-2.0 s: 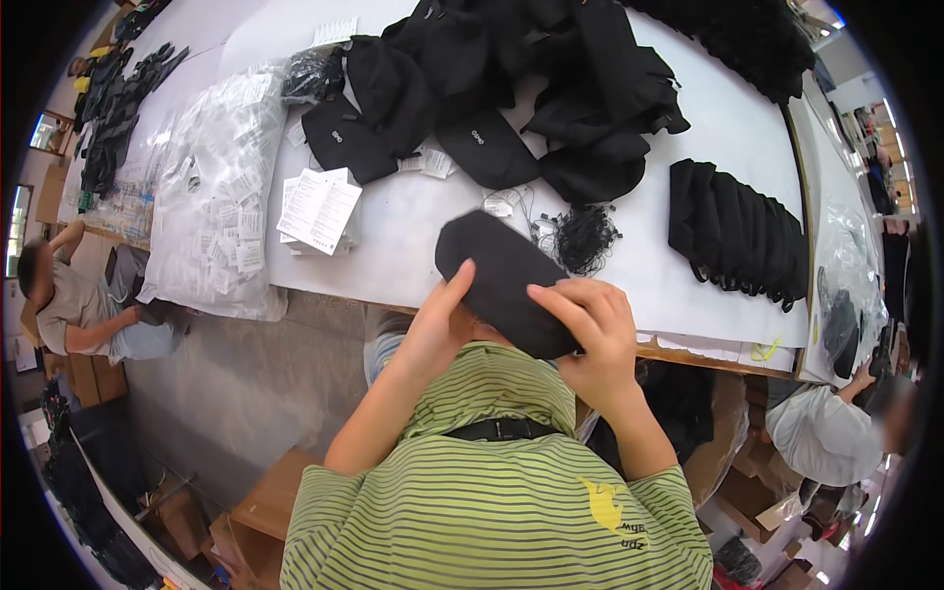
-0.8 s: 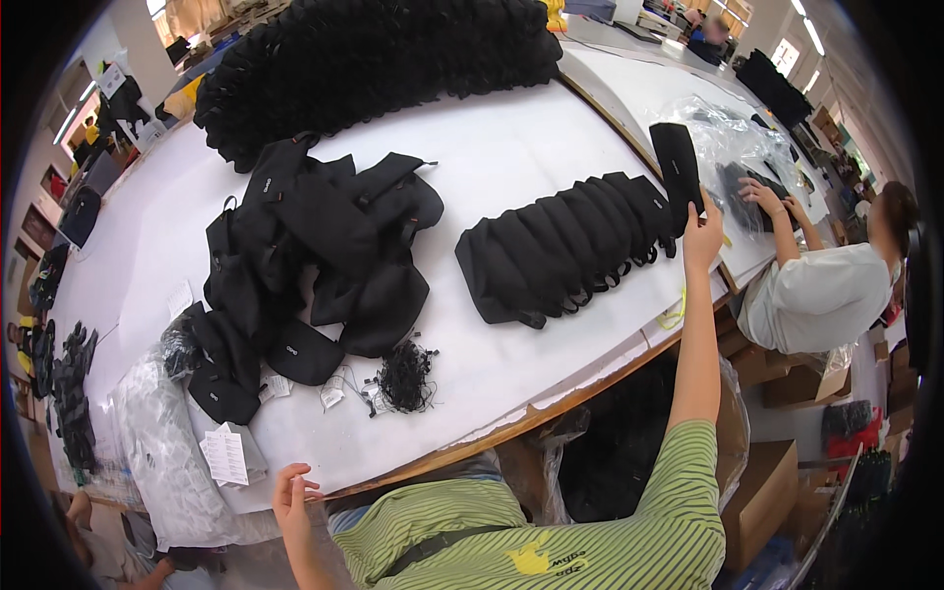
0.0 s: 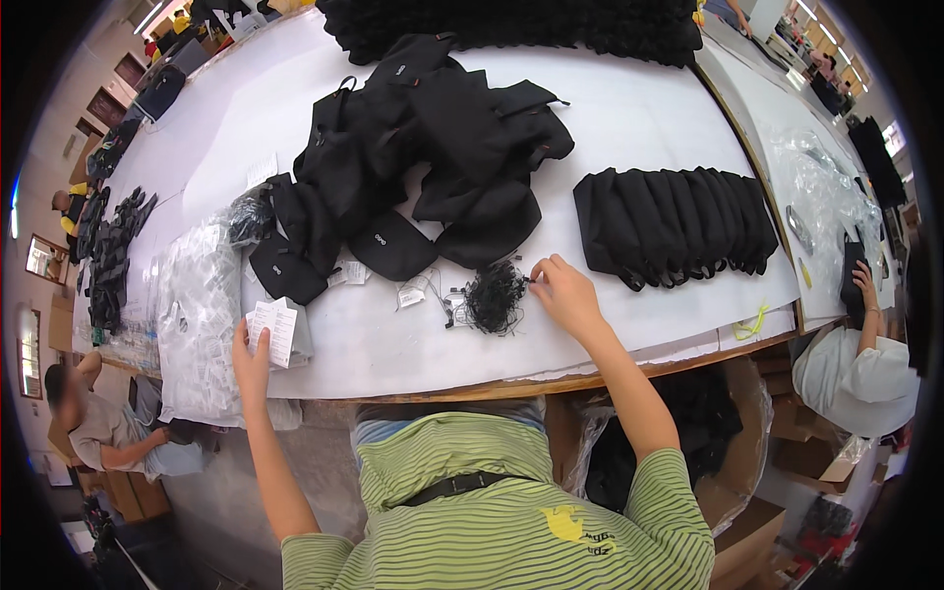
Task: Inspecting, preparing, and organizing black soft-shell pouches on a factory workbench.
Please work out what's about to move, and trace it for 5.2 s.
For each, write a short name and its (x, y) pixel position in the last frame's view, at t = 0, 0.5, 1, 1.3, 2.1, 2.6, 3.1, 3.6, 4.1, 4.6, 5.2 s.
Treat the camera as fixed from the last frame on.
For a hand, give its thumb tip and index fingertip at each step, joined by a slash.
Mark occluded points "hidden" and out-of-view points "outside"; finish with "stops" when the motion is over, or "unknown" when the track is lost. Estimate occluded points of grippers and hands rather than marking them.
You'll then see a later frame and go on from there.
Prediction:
black zip pouch: (457, 121) (457, 121) (457, 121) (457, 121) (457, 121) (457, 121) (457, 121) (439, 124) (368, 307) (356, 316) (341, 318)
black zip pouch: hidden hidden hidden hidden hidden hidden hidden hidden (360, 309) (339, 315) (339, 315)
black and white hang tag: (271, 330) (265, 330) (289, 334) (363, 342) (435, 367) (451, 394) (463, 367) (517, 345) (493, 357) (446, 368) (387, 379)
thin black tag string: (525, 280) (585, 305) (544, 303) (534, 305) (464, 344) (462, 365) (468, 335) (532, 347) (505, 350) (394, 376) (375, 375)
left hand: (263, 330)/(245, 320) (251, 325)/(235, 319) (275, 329)/(267, 310) (363, 333)/(353, 311) (445, 365)/(438, 355) (434, 373)/(443, 368) (460, 328)/(459, 327) (447, 181)/(442, 158) (391, 325)/(393, 306) (387, 394)/(382, 376) (352, 388)/(350, 384)
right hand: (536, 286)/(542, 280) (626, 301)/(627, 295) (552, 307)/(557, 299) (542, 308)/(550, 304) (464, 357)/(469, 351) (469, 364)/(474, 356) (477, 351)/(477, 351) (533, 350)/(531, 354) (510, 361)/(509, 365) (407, 383)/(409, 373) (401, 383)/(407, 377)

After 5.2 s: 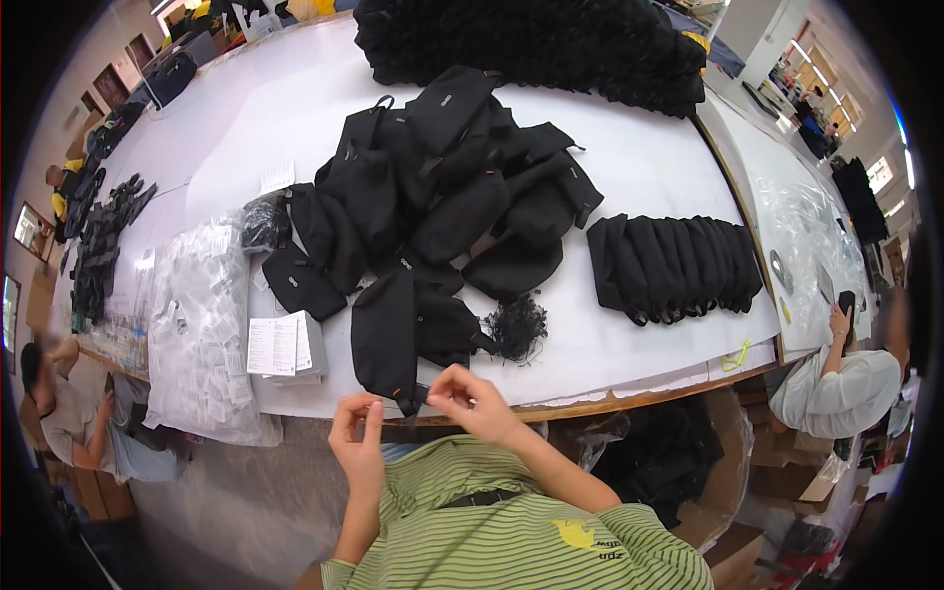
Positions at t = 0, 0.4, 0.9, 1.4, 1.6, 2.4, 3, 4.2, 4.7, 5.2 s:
black zip pouch: (385, 336) (385, 336) (385, 336) (385, 336) (382, 310) (422, 353) (436, 371) (432, 375) (436, 391) (410, 434)
black and white hang tag: (417, 398) (453, 386) (458, 405) (459, 395) (453, 370) hidden hidden hidden hidden (502, 418)
thin black tag string: (404, 394) (450, 392) (450, 399) (456, 405) (478, 362) hidden hidden hidden hidden hidden
left hand: (379, 405)/(377, 402) (434, 399)/(439, 398) (448, 408)/(446, 412) (453, 406)/(444, 400) (425, 348)/(451, 329) (411, 367)/(411, 355) (415, 381)/(422, 364) (419, 395)/(418, 381) (415, 406)/(422, 396) (395, 447)/(385, 439)
right hand: (431, 403)/(436, 397) (469, 375)/(476, 375) (458, 396)/(462, 399) (460, 403)/(467, 407) (478, 387)/(489, 389) (462, 360)/(460, 344) (462, 375)/(462, 363) (458, 383)/(458, 374) (457, 401)/(455, 383) (501, 440)/(498, 421)

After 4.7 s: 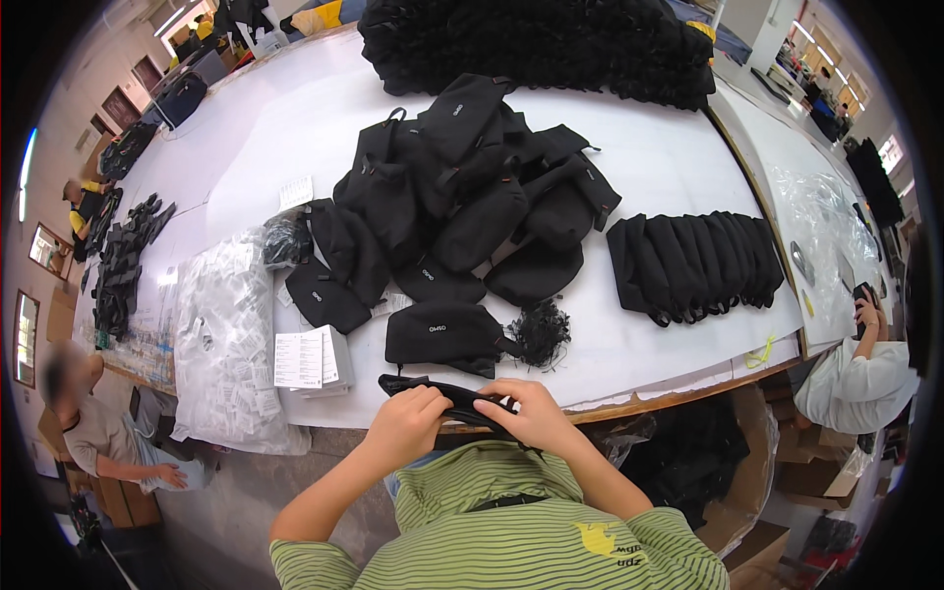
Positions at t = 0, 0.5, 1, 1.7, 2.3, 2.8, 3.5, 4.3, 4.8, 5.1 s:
black zip pouch: (460, 403) (436, 445) (440, 461) (468, 476) (478, 473) (481, 452) (471, 446) (444, 368) (499, 391) (501, 392)
black and white hang tag: hidden (526, 427) (595, 397) (549, 394) (518, 405) hidden hidden hidden hidden hidden
left hand: (440, 417)/(446, 408) (422, 457)/(411, 450) (429, 473)/(421, 466) (458, 495)/(451, 486) (466, 492)/(457, 481) (485, 476)/(477, 460) (395, 302)/(399, 288) (440, 362)/(431, 340) (501, 386)/(497, 368) (509, 388)/(506, 371)
right hand: (481, 411)/(479, 393) (526, 448)/(522, 429) (598, 410)/(599, 405) (558, 381)/(536, 394) (528, 389)/(519, 407) (497, 463)/(509, 447) (519, 463)/(525, 444) (494, 391)/(495, 371) (538, 332)/(530, 313) (541, 331)/(548, 325)

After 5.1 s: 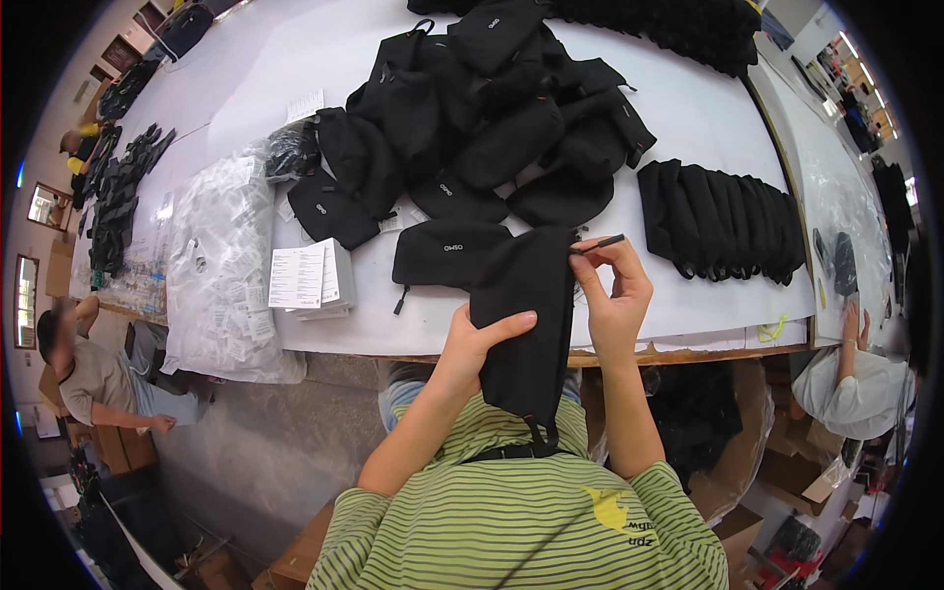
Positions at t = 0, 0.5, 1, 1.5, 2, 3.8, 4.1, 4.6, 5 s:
black zip pouch: (525, 320) (472, 290) (469, 296) (484, 309) (470, 300) (471, 300) (476, 302) (439, 302) (476, 303)
left hand: (532, 318)/(527, 299) (453, 272)/(469, 264) (450, 278)/(460, 263) (493, 311)/(486, 282) (466, 292)/(463, 266) (458, 282)/(470, 266) (464, 282)/(474, 266) (420, 281)/(439, 279) (457, 274)/(474, 276)
right hand: (573, 257)/(581, 252) (520, 361)/(525, 349) (544, 348)/(543, 335) (538, 266)/(545, 255) (543, 314)/(548, 300) (520, 384)/(524, 375) (523, 379)/(528, 371) (708, 291)/(708, 284) (747, 332)/(756, 327)

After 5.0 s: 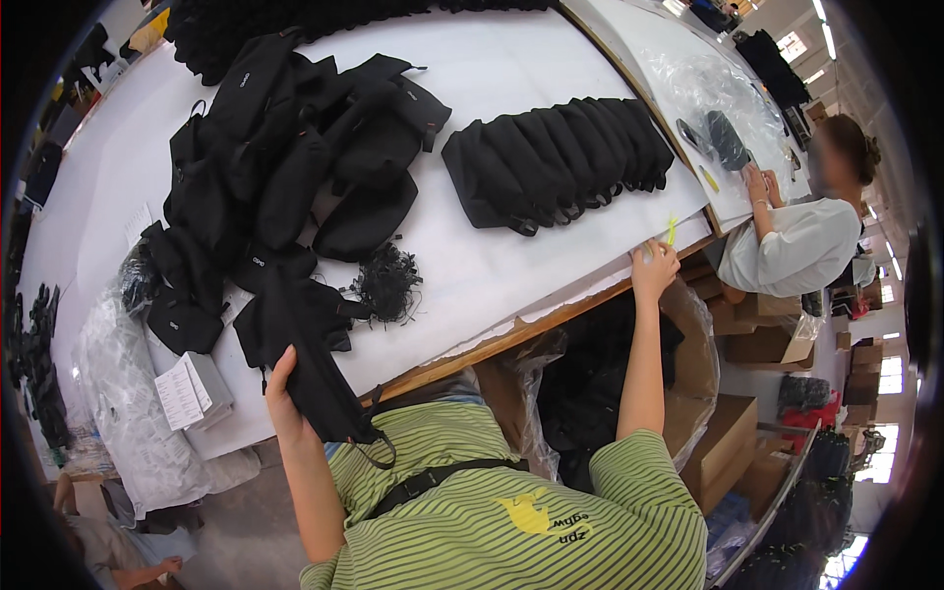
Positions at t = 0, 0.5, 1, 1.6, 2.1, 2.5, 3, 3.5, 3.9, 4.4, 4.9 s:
black zip pouch: (314, 361) (313, 362) (320, 361) (328, 353) (340, 366) (356, 396) (343, 400) (343, 400) (345, 397) (357, 380) (347, 377)
thread snips with yellow-green cord: (658, 251) (656, 247) (664, 236) (667, 235) (638, 274) (407, 341) (372, 379) (370, 377) (375, 376) (375, 349) (376, 408)
left hand: (285, 343)/(302, 337) (290, 352)/(305, 340) (302, 349)/(317, 336) (307, 341)/(324, 333) (325, 358)/(330, 336) (345, 400)/(352, 360) (334, 409)/(336, 360) (336, 406)/(335, 357) (336, 405)/(339, 357) (348, 399)/(354, 354) (321, 413)/(288, 397)
right hand: (642, 254)/(651, 244) (634, 232)/(644, 228) (650, 232)/(656, 236) (656, 238)/(659, 239) (648, 299)/(637, 289) (431, 340)/(427, 307) (406, 380)/(401, 346) (403, 374)/(395, 341) (402, 370)/(396, 343) (391, 365)/(387, 331) (378, 406)/(383, 394)

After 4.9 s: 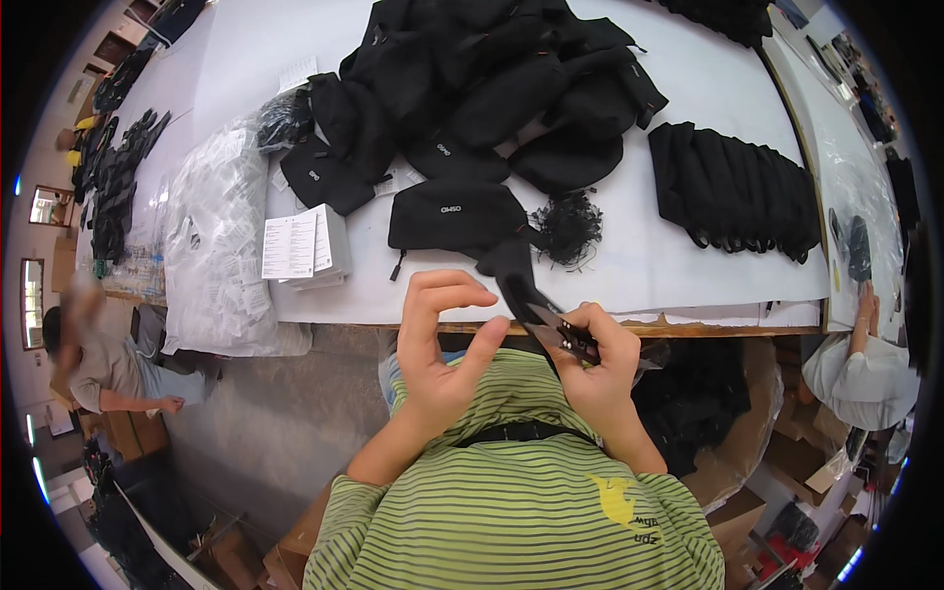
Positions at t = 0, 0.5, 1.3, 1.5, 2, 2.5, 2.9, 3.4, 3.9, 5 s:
black zip pouch: (525, 295) (534, 278) (536, 273) (532, 278) (531, 271) (516, 278) (521, 340) (538, 391) (538, 440) hidden
thread snips with yellow-green cord: (565, 336) (537, 341) (540, 338) (538, 339) (534, 333) (552, 330) (555, 320) (564, 322) (550, 373) (551, 396)
left hand: (497, 320)/(474, 289) (477, 346)/(473, 331) (464, 337)/(466, 328) (479, 341)/(478, 331) (470, 340)/(474, 328) (445, 309)/(447, 318) (501, 325)/(475, 259) (497, 361)/(505, 316) (496, 421)/(487, 393) unknown
right hand: (542, 336)/(556, 326) (553, 335)/(546, 308) (564, 334)/(552, 303) (562, 338)/(546, 303) (561, 329)/(544, 298) (555, 326)/(549, 303) (521, 335)/(541, 340) (527, 354)/(539, 357) (529, 395)/(528, 384) (548, 416)/(541, 385)

